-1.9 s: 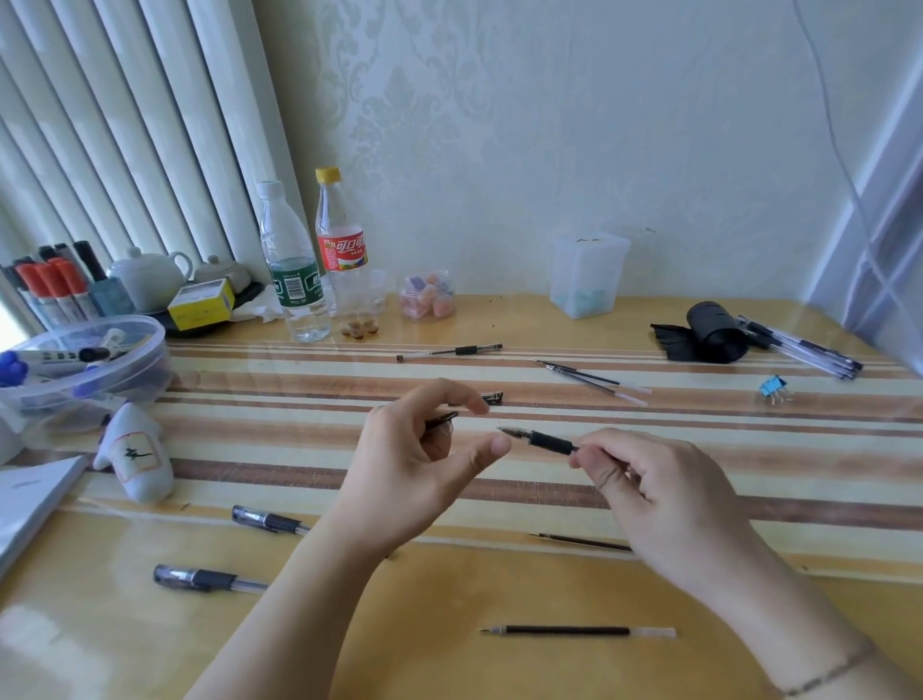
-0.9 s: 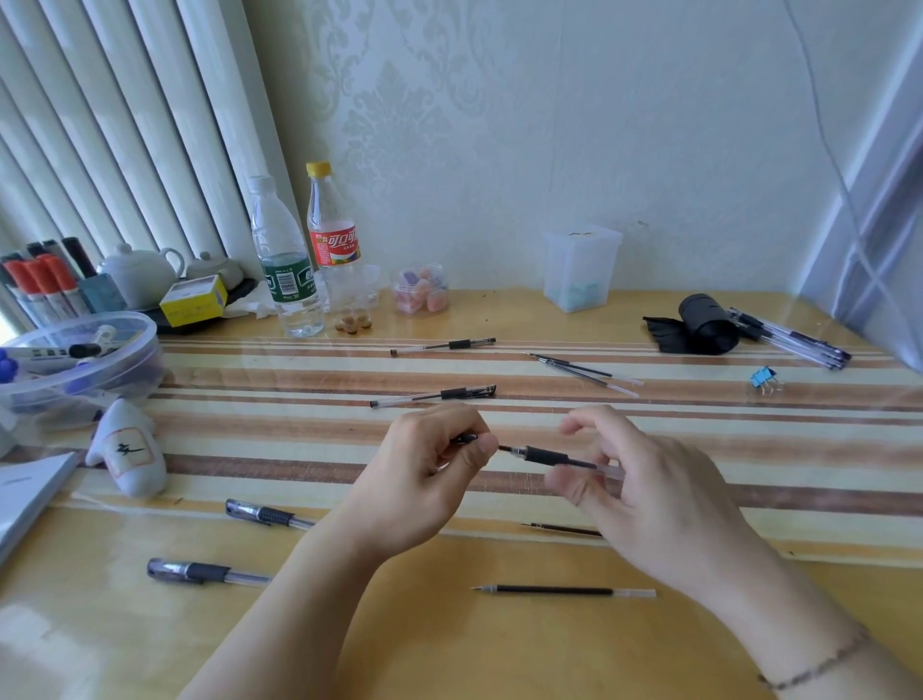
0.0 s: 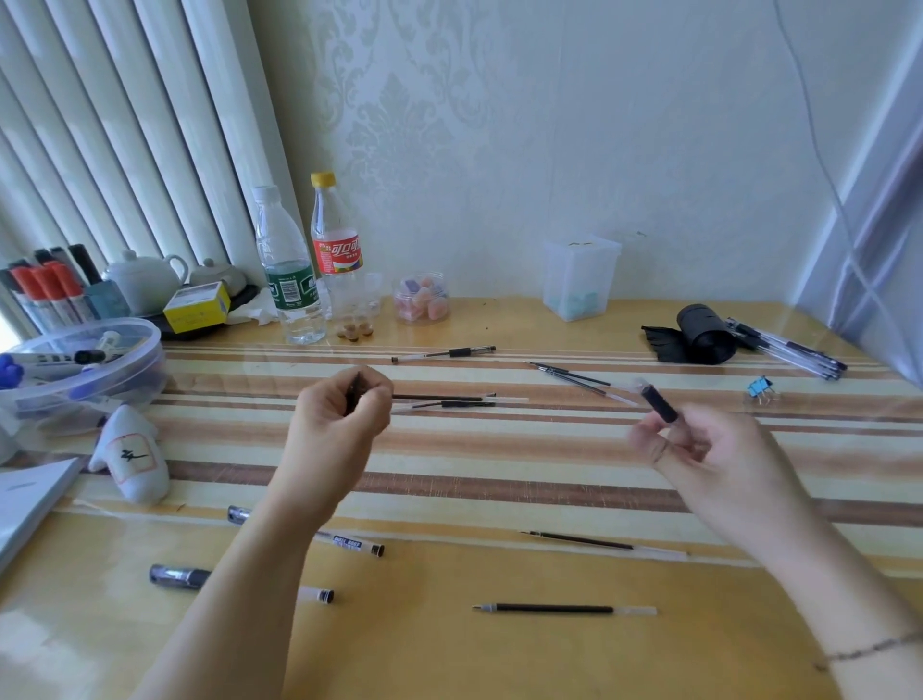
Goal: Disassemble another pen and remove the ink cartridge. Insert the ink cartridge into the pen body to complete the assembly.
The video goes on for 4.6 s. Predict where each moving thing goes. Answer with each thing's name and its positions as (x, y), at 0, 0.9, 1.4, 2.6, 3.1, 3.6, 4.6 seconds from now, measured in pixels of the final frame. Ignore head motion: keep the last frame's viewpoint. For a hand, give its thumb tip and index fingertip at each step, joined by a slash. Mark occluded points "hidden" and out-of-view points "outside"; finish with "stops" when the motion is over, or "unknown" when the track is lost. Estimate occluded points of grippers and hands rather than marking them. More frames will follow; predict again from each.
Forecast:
clear gel pen with black grip: (668, 413) (607, 438) (638, 384) (572, 442) (534, 470) (541, 468) (529, 473)
clear pen cap with black clip: (353, 393) (460, 430) (439, 417) (447, 426) (455, 423) (399, 422) (408, 421)
black ink cartridge: (440, 398) (523, 446) (497, 427) (502, 421) (528, 421) (464, 389) (483, 390)
ink cartridge with clear end: (586, 385) (586, 385) (584, 383) (492, 407) (478, 398) (438, 412) (451, 416)
left hand: (386, 396)/(392, 417) (494, 425)/(500, 448) (471, 402)/(475, 431) (476, 405)/(493, 431) (482, 408)/(498, 425) (424, 405)/(440, 406) (433, 403)/(449, 406)
right hand: (625, 435)/(632, 443) (574, 439)/(570, 465) (632, 399)/(638, 419) (564, 446)/(562, 457) (532, 468)/(532, 471) (550, 473)/(546, 506) (541, 484)/(537, 510)

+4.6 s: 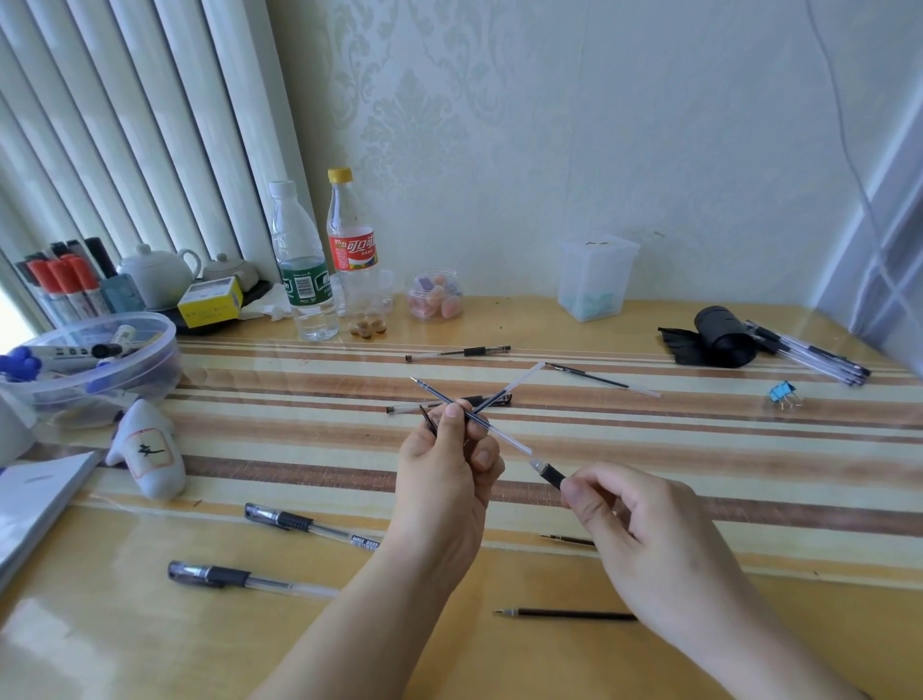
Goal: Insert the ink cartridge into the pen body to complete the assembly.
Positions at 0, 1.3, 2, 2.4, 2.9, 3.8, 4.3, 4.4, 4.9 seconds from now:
clear gel pen with black grip: (555, 478) (604, 459) (593, 477) (597, 470) (595, 459) (641, 428) (617, 458) (604, 461) (593, 467)
clear pen cap with black clip: (428, 421) (496, 437) (520, 473) (511, 454) (513, 450) (539, 486) (512, 433) (502, 434) (502, 444)
black ink cartridge: (505, 391) (552, 434) hidden hidden hidden (567, 483) (576, 483) stops
silver pen tip cone: hidden (532, 425) (552, 468) (553, 448) (560, 435) (607, 401) (565, 427) (552, 429) (571, 421)
left hand: (453, 404)/(471, 407) (531, 427)/(546, 425) (539, 467)/(560, 458) (555, 443)/(571, 434) (550, 439)/(569, 427) (546, 476)/(545, 456) (597, 429)/(576, 442) (584, 436)/(569, 443) (576, 437)/(577, 442)
right hand: (569, 489)/(562, 515) (597, 474)/(593, 468) (600, 475)/(592, 488) (589, 481)/(586, 485) (595, 473)/(584, 485) (643, 439)/(632, 450) (601, 469)/(601, 470) (587, 472)/(592, 477) (591, 473)/(588, 504)

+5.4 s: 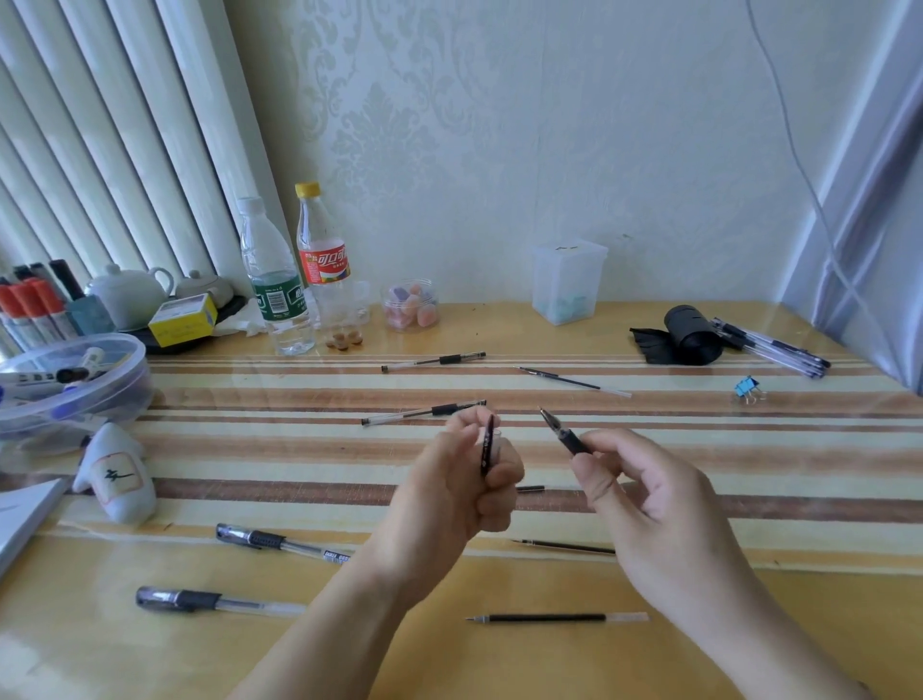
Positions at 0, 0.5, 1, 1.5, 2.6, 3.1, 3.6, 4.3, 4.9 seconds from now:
clear gel pen with black grip: (578, 447) (587, 463) (581, 476) (524, 484) (352, 492) stops
clear pen cap with black clip: (487, 445) (500, 442) (520, 465) (458, 456) (287, 501) stops
silver pen tip cone: (549, 419) (535, 443) hidden hidden hidden hidden hidden hidden hidden
clear gel pen with black grip: (424, 413) (424, 413) (424, 413) (424, 413) (424, 413) (449, 407) (469, 412) (539, 432) (596, 419)
clear pen cap with black clip: (473, 406) (473, 406) (473, 406) (473, 406) (473, 406) (482, 401) (412, 392) (465, 426) (421, 402)
ink cartridge with clear end: (578, 382) (578, 382) (578, 382) (578, 382) (578, 382) (570, 379) (567, 386) (628, 412) (696, 393)
left hand: (483, 429)/(494, 427) (490, 434)/(494, 437) (516, 464)/(521, 466) (487, 453)/(494, 460) (428, 423)/(412, 387) (444, 395)/(444, 398) (468, 410)/(454, 405) (512, 425)/(518, 427) (436, 400)/(442, 408)
right hand: (577, 463)/(561, 465) (581, 476)/(566, 456) (580, 494)/(568, 463) (543, 512)/(536, 470) (639, 401)/(634, 380) (589, 384)/(583, 374) (590, 385)/(591, 393) (586, 422)/(594, 471) (627, 413)/(671, 471)

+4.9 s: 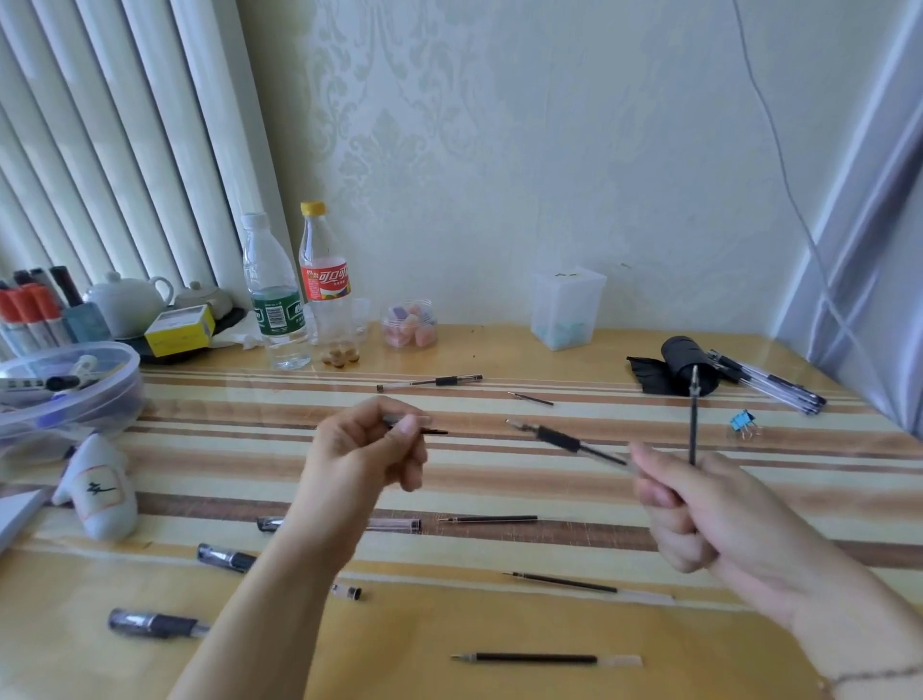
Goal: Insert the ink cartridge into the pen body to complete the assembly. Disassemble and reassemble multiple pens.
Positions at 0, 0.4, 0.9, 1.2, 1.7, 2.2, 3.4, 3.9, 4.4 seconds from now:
clear gel pen with black grip: (591, 452) (563, 447) (558, 487) (552, 480) (530, 481) (538, 487) (618, 450) (608, 479) (609, 478)
clear pen cap with black clip: (415, 427) (471, 485) (460, 522) (452, 525) (459, 502) (456, 490) (387, 445) (375, 474) (371, 479)
silver pen tip cone: (521, 426) (496, 406) (494, 463) (487, 460) (472, 453) hidden hidden hidden hidden
black ink cartridge: hidden hidden hidden hidden hidden (471, 451) (552, 450) (570, 476) (569, 477)
ink cartridge with clear end: (692, 430) (664, 435) (647, 459) (645, 464) (636, 472) (624, 468) (673, 441) (647, 468) (647, 467)
left hand: (430, 424)/(436, 433) (469, 422)/(484, 459) (494, 455)/(483, 486) (484, 448)/(455, 501) (475, 430)/(460, 465) (459, 420)/(458, 455) (377, 405)/(379, 434) (371, 457)/(386, 466) (365, 459)/(383, 462)
right hand: (622, 447)/(666, 508) (599, 449)/(633, 522) (590, 468)/(639, 541) (581, 486)/(601, 533) (568, 484)/(571, 541) (574, 477)/(548, 521) (609, 472)/(612, 476) (615, 492)/(632, 506) (613, 492)/(626, 502)

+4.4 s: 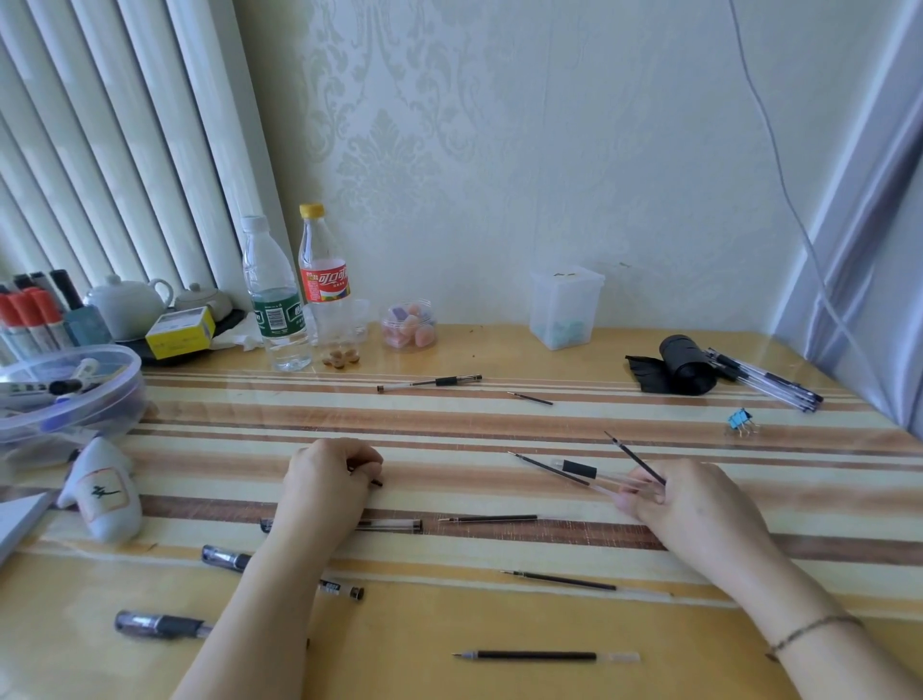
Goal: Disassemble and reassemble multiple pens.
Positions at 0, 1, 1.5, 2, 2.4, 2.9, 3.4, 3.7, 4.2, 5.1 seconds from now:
clear gel pen with black grip: (607, 478) (537, 485) (513, 500) (518, 509) (524, 518) (579, 485) (605, 499) (591, 504) (574, 479) (597, 520)
clear pen cap with black clip: (372, 481) (550, 530) hidden hidden hidden (520, 515) (519, 485) (504, 480) (518, 490) (491, 501)
silver pen tip cone: hidden hidden hidden hidden hidden hidden (532, 466) (531, 484) (535, 486) (542, 489)
ink cartridge with clear end: (645, 466) (700, 462) (647, 524) (649, 518) (588, 535) (614, 453) hidden hidden hidden hidden
left hand: (367, 460)/(384, 463) (548, 496)/(555, 486) (512, 501)/(547, 497) (499, 518)/(493, 537) (509, 527)/(507, 548) (556, 503)/(563, 481) (529, 474)/(531, 447) (547, 490)/(537, 462) (567, 508)/(543, 416) (557, 485)/(548, 510)
right hand: (611, 490)/(624, 500) (652, 430)/(602, 461) (561, 509)/(525, 510) (561, 504)/(529, 503) (536, 513)/(529, 508) (588, 466)/(583, 458) (566, 493)/(554, 477) (559, 506)/(549, 486) (588, 467)/(604, 536) (542, 537)/(544, 523)

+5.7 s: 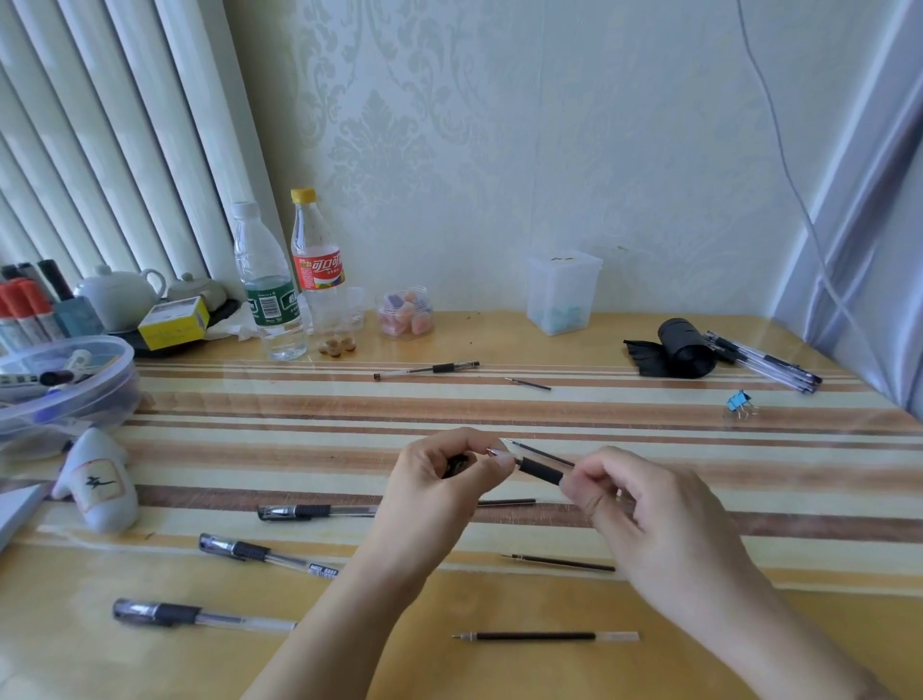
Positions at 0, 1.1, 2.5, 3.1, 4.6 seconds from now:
clear gel pen with black grip: (554, 476) (542, 481) (552, 476) (350, 467) (413, 465)
clear pen cap with black clip: (457, 463) hidden (492, 450) hidden hidden
ink cartridge with clear end: (538, 385) (538, 385) (538, 385) (538, 385) (623, 362)
left hand: (507, 456)/(512, 469) (514, 437)/(483, 499) (524, 450)/(520, 456) (304, 454)/(328, 450) (453, 368)/(451, 367)
right hand: (567, 479)/(571, 504) (563, 488)/(556, 527) (555, 492)/(552, 499) (604, 444)/(599, 429) (612, 386)/(609, 399)

